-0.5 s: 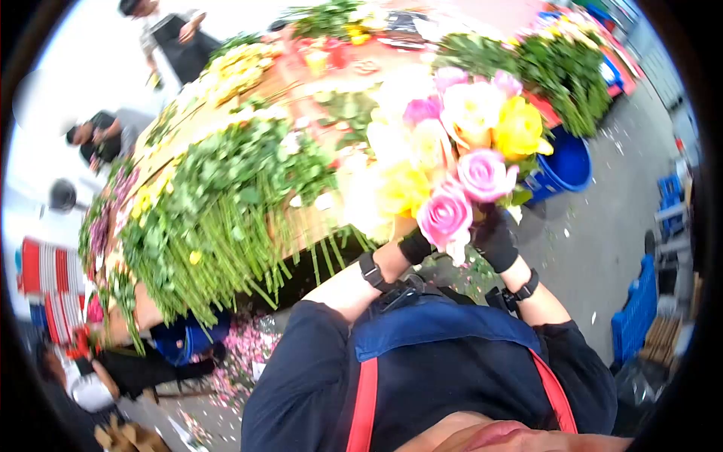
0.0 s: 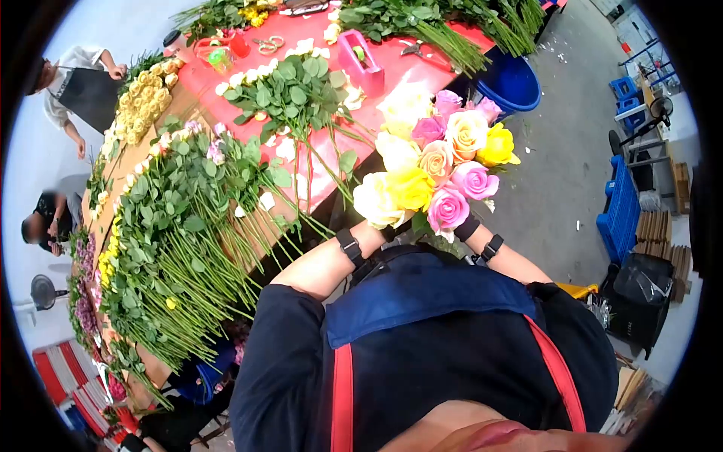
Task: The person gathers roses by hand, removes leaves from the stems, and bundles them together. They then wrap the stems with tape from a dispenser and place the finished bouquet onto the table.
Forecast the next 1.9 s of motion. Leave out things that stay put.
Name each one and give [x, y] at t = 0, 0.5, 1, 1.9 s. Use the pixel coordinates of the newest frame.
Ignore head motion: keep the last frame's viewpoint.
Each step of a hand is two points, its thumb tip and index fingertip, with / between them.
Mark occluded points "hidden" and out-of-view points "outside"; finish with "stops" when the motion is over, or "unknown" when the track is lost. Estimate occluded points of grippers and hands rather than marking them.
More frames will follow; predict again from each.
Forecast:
mixed rose bouquet: [435, 167] [421, 148] [426, 114] [327, 132]
left hand: [417, 180]/[423, 168] [427, 169]/[435, 162] [439, 134]/[445, 130] [383, 121]/[380, 117]
right hand: [433, 200]/[429, 187] [437, 180]/[431, 168] [445, 156]/[439, 145] [411, 111]/[393, 106]

